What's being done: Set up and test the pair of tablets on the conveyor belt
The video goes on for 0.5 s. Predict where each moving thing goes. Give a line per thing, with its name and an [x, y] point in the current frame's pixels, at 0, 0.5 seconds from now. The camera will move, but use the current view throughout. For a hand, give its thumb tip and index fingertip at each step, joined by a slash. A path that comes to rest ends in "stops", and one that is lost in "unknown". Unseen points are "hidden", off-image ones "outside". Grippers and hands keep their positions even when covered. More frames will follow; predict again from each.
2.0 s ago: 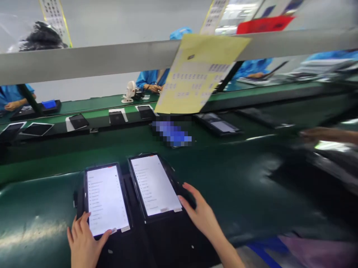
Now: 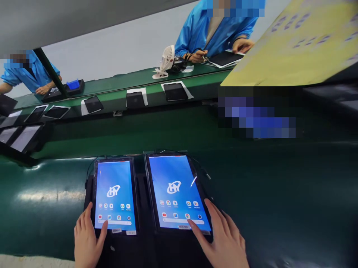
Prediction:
right hand: [194, 221]/[205, 200] [182, 215]/[204, 194]

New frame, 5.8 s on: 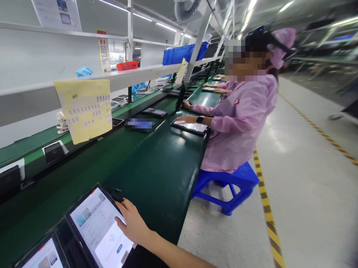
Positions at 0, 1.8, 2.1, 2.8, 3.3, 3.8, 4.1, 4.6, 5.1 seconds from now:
right hand: [119, 219]/[115, 203] [114, 231]/[107, 209] [120, 224]/[116, 205] [124, 246]/[116, 213] [120, 245]/[116, 216] [119, 244]/[115, 216] [119, 243]/[115, 216] [116, 233]/[112, 212] [93, 247]/[80, 240]

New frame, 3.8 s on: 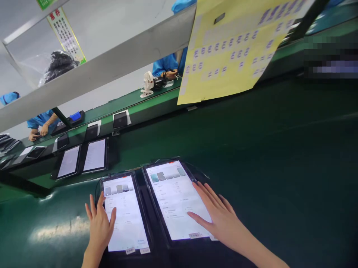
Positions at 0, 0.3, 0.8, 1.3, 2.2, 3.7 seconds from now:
left hand: [113, 209]/[106, 196] [127, 207]/[119, 189] [135, 209]/[129, 192] [170, 241]/[161, 217] [177, 247]/[165, 221] [179, 262]/[167, 224]
right hand: [191, 208]/[193, 185] [191, 207]/[194, 184] [193, 198]/[193, 180] [165, 194]/[154, 182] [181, 189]/[172, 182] [195, 185]/[195, 182]

